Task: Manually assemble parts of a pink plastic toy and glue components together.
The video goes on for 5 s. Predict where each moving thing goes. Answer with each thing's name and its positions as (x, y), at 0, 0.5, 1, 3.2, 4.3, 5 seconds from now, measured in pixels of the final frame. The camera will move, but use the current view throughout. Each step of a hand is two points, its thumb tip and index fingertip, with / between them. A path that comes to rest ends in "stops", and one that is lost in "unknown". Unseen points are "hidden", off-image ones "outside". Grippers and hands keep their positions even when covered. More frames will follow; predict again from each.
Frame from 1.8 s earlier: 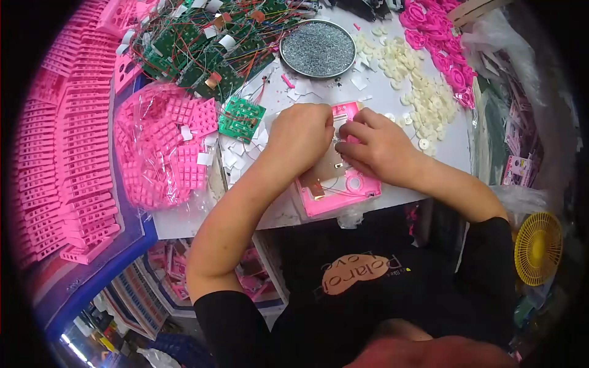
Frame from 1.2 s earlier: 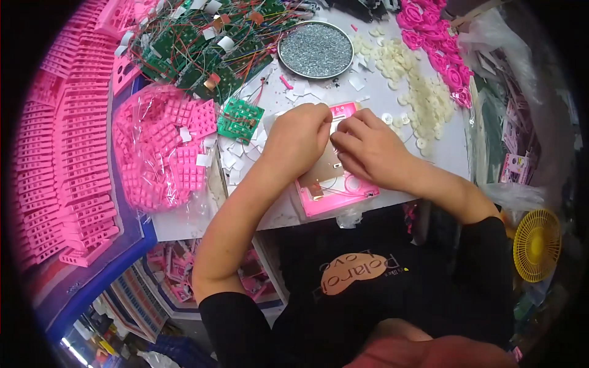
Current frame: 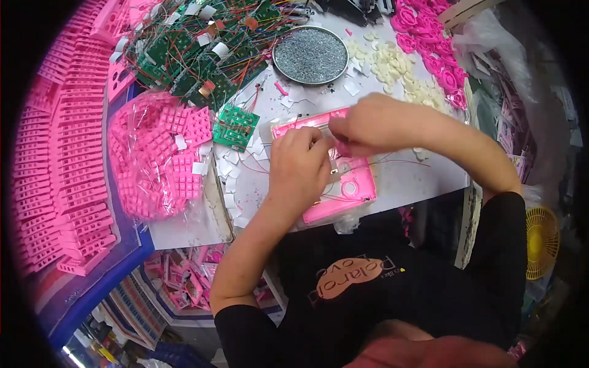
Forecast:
brown circuit board with wires: hidden (313, 166) (315, 170) (306, 176) (310, 176) (315, 179)
left hand: (323, 157)/(329, 146) (298, 119)/(289, 109) (304, 141)/(299, 136) (282, 147)/(281, 143) (298, 154)/(297, 149) (314, 158)/(316, 151)
right hand: (351, 144)/(350, 133) (423, 85)/(422, 74) (318, 136)/(318, 130) (347, 170)/(331, 144) (340, 165)/(332, 138) (340, 166)/(329, 151)

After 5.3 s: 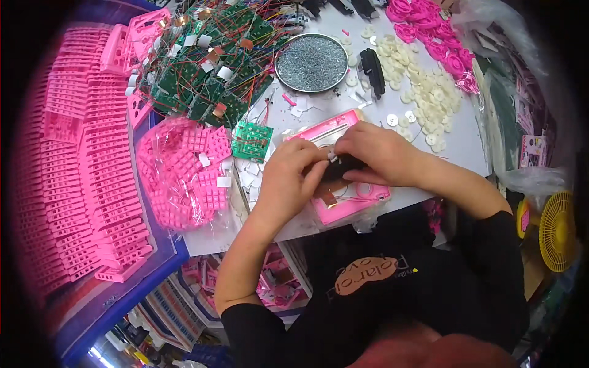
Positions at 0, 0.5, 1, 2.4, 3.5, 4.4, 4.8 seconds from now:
black and gray roller mechanism: (340, 167) (332, 168) (329, 174) (346, 160) (346, 160) (336, 167) (333, 170)
electric screwdriver: outside outside outside hidden (500, 113) (472, 138) (456, 152)
left hand: (323, 163)/(320, 158) (319, 161)/(316, 157) (327, 158)/(321, 154) (308, 80)/(299, 74) (347, 176)/(344, 171) (339, 178)/(325, 160) (340, 181)/(325, 162)
right hand: (351, 175)/(339, 153) (345, 176)/(333, 156) (356, 177)/(345, 163) (473, 59)/(483, 5) (420, 146)/(414, 103) (351, 174)/(357, 138) (339, 179)/(347, 152)

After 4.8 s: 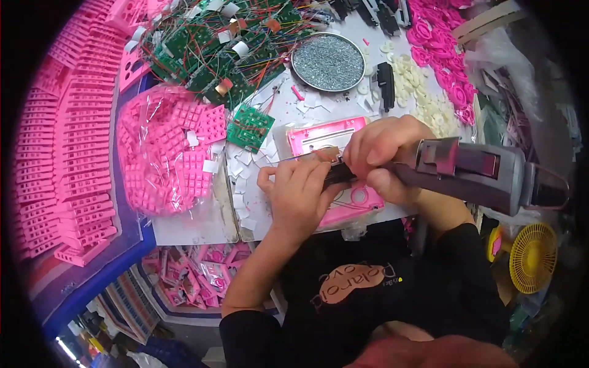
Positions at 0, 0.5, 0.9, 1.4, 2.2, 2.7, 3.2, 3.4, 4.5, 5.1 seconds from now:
pink toy front panel: (336, 171) (337, 173) (339, 177) (340, 175) (345, 169) (345, 169) (350, 172) (346, 171) hidden hidden
brown circuit board with wires: hidden hidden (323, 175) (329, 168) (337, 177) (337, 177) (337, 177) (337, 177) hidden hidden
black and gray roller mechanism: (338, 172) (336, 173) (330, 144) (324, 137) (332, 134) (332, 134) (343, 131) (341, 132) hidden hidden
electric screwdriver: (469, 173) (450, 155) (401, 7) (405, 14) (412, 29) (512, 130) (477, 92) (433, 73) hidden (459, 25)
dark pink wheel knob: hidden hidden hidden hidden hidden hidden hidden hidden (421, 68) (387, 122)
left hand: (335, 185)/(326, 163) (339, 184)/(329, 161) (326, 176)/(296, 140) (330, 175)/(313, 140) (323, 60)/(319, 58) (349, 161)/(342, 146) (340, 146)/(335, 122) (332, 146)/(329, 127) (237, 278)/(223, 262) (356, 223)/(355, 187)
right hand: (358, 180)/(373, 155) (351, 197)/(342, 141) (353, 145)/(341, 130) (350, 146)/(341, 130) (396, 54)/(376, 9) (422, 149)/(406, 100) (373, 102)/(376, 77) (350, 94)/(355, 84) (431, 74)/(428, 67) (355, 162)/(353, 155)

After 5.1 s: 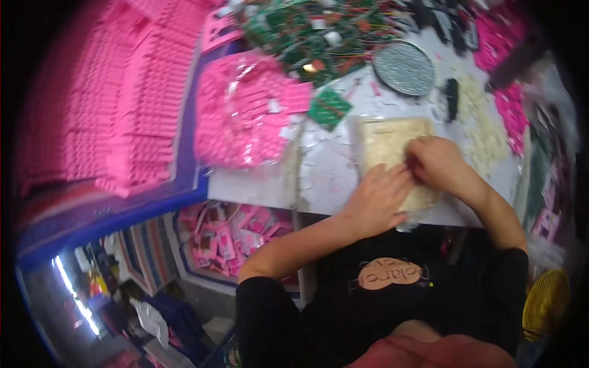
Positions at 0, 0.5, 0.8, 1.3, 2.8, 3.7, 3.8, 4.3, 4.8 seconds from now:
dark pink wheel knob: (448, 132) (410, 171) (411, 171) stops
pink toy front panel: hidden hidden hidden (139, 60) (364, 147) (428, 132) (397, 154) (385, 160) (387, 170)
printed cartoon face card: hidden hidden hidden hidden (561, 181) (391, 159) (386, 164) (371, 170) (371, 178)
left hand: (404, 219)/(410, 185) (259, 108)/(243, 90) (265, 110)/(256, 91) (133, 64)/(123, 70) (336, 192)/(315, 140) (367, 165)/(333, 131) (379, 173)/(312, 132) (376, 190)/(325, 137) (379, 196)/(329, 146)
right hand: (414, 163)/(414, 156) (420, 162)/(417, 153) (418, 163)/(418, 154) (449, 163)/(450, 147) (568, 182)/(566, 182) (423, 191)/(430, 146) (413, 197)/(418, 144) (391, 216)/(396, 159) (398, 215)/(392, 152)

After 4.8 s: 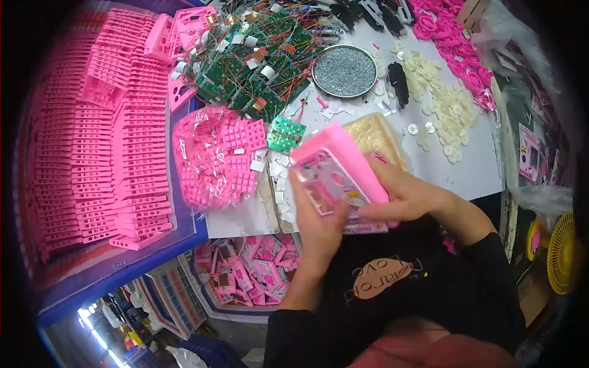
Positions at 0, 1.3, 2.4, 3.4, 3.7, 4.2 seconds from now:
pink toy front panel: (344, 177) (348, 155) (363, 160) (360, 159) (358, 159) (364, 167)
left hand: (347, 202)/(291, 170) (308, 174)/(307, 163) (367, 206)/(373, 174) (365, 183)/(366, 173) (363, 188)/(367, 174) (352, 140)/(352, 131)
right hand: (361, 217)/(341, 159) (394, 132)/(380, 112) (408, 150)/(401, 127) (382, 159)/(383, 156) (381, 166)/(380, 161) (382, 164)/(383, 152)

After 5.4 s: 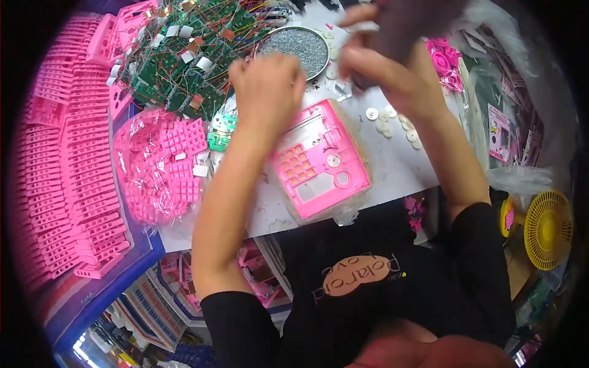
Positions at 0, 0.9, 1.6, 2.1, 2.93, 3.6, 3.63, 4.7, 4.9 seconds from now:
electric screwdriver: (410, 28) (440, 126) (444, 39) (416, 25) hidden hidden hidden outside hidden
pink button keypad: hidden hidden hidden (167, 150) (295, 216) (313, 181) (312, 180) (295, 170) (292, 168)
green circuit board with wires: (221, 132) (221, 132) (221, 132) (221, 132) (221, 132) (221, 132) (221, 132) (232, 131) (190, 139)
left hand: (301, 80)/(294, 78) (337, 183)/(326, 164) (236, 155)/(231, 151) (182, 145)/(176, 143) (290, 214)/(280, 209) (280, 210)/(274, 195) (274, 207)/(268, 193) (229, 139)/(212, 147) (199, 154)/(190, 157)
right hand: (351, 52)/(340, 21) (353, 162)/(355, 139) (372, 86)/(353, 55) (353, 42)/(351, 19) (308, 233)/(309, 210) (328, 193)/(319, 184) (326, 186)/(318, 177) (332, 216)/(294, 170) (327, 212)/(293, 168)

